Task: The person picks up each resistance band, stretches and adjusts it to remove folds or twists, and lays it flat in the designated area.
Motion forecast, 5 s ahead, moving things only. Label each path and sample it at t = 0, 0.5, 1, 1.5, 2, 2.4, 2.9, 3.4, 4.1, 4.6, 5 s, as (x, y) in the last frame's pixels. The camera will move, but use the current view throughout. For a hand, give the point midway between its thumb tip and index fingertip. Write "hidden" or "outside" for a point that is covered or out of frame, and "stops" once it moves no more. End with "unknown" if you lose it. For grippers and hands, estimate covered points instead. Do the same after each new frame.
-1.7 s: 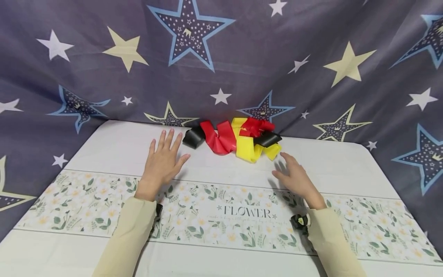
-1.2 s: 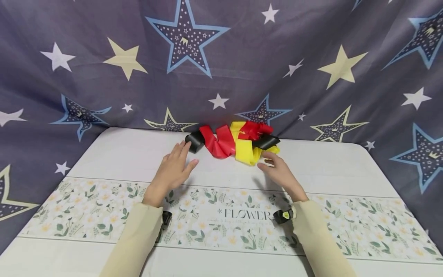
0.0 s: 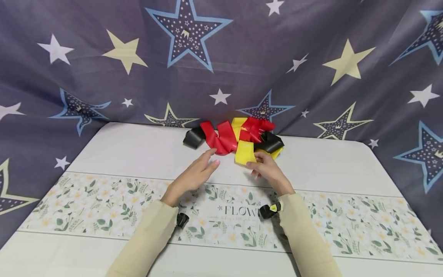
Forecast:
yellow resistance band: (248, 154) (249, 163) (245, 172) (246, 182) (244, 175) (238, 175) (230, 162) (217, 151) (224, 159) (225, 147) (224, 151)
left hand: (214, 155) (218, 158) (225, 166) (233, 181) (224, 177) (218, 164) (210, 150) (204, 142) (217, 153) (220, 121) (218, 119)
right hand: (245, 158) (244, 162) (242, 168) (244, 176) (249, 165) (244, 164) (213, 171) (215, 162) (227, 151) (220, 166) (223, 169)

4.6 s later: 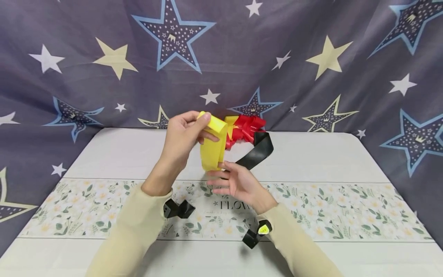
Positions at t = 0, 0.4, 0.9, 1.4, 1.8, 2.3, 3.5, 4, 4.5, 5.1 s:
yellow resistance band: (214, 143) (213, 146) (212, 155) (208, 158) (211, 164) (206, 175) (161, 194) (153, 197) (149, 197) (156, 193)
left hand: (208, 119) (206, 117) (204, 127) (198, 147) (196, 169) (184, 201) (139, 244) (135, 250) (135, 250) (135, 242)
right hand: (213, 163) (216, 166) (214, 184) (214, 164) (219, 149) (222, 143) (169, 158) (160, 162) (176, 163) (202, 173)

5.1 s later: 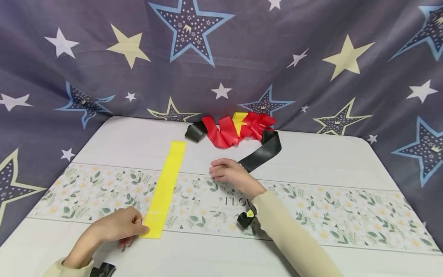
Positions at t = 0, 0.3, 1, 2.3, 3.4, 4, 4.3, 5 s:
black resistance band: (262, 155) (262, 155) (262, 155) (261, 155) (259, 156) (255, 168) (255, 174) (251, 194)
left hand: (140, 231) (150, 219) (190, 190) (227, 169) (232, 171) (233, 189) (235, 199) (234, 221)
right hand: (208, 168) (219, 169) (242, 176) (241, 181) (246, 167) (252, 164) (255, 163) (257, 162)

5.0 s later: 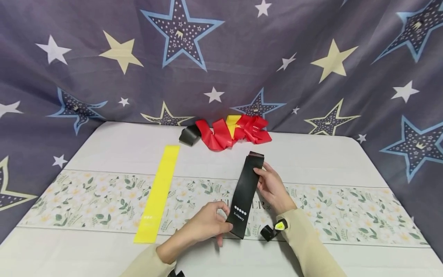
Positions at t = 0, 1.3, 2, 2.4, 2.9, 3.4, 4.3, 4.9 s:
black resistance band: (244, 194) (214, 195) (192, 193) (187, 194) (181, 194) stops
left hand: (229, 222) (196, 241) (175, 238) (168, 244) (165, 243) (165, 243) (160, 233) (168, 198)
right hand: (250, 164) (223, 157) (200, 156) (192, 156) (187, 154) (191, 151) (205, 155) (211, 155)

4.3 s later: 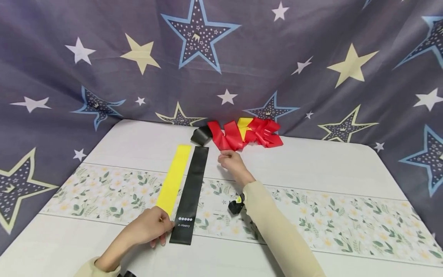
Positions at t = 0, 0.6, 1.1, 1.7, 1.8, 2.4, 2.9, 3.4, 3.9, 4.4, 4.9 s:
black resistance band: (201, 135) (201, 135) (201, 135) (202, 135) (202, 135) (208, 131) (223, 132) (223, 155) (215, 165) (218, 173) (222, 177)
left hand: (169, 229) (177, 196) (188, 154) (190, 136) (191, 137) (203, 123) (220, 127) (216, 163) (207, 178) (209, 178) (212, 182)
right hand: (215, 156) (221, 156) (221, 155) (221, 157) (221, 157) (221, 157) (224, 150) (226, 155) (224, 170) (225, 176) (226, 179)

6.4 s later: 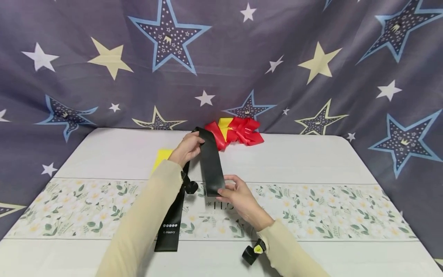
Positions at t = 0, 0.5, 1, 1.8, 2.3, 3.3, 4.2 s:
black resistance band: (211, 163) (210, 164) (217, 183) (215, 169) (219, 172) (224, 196) (225, 198)
left hand: (198, 136) (198, 134) (202, 140) (199, 158) (205, 170) (204, 160) (201, 158)
right hand: (214, 183) (215, 184) (217, 196) (217, 169) (222, 170) (229, 209) (236, 223)

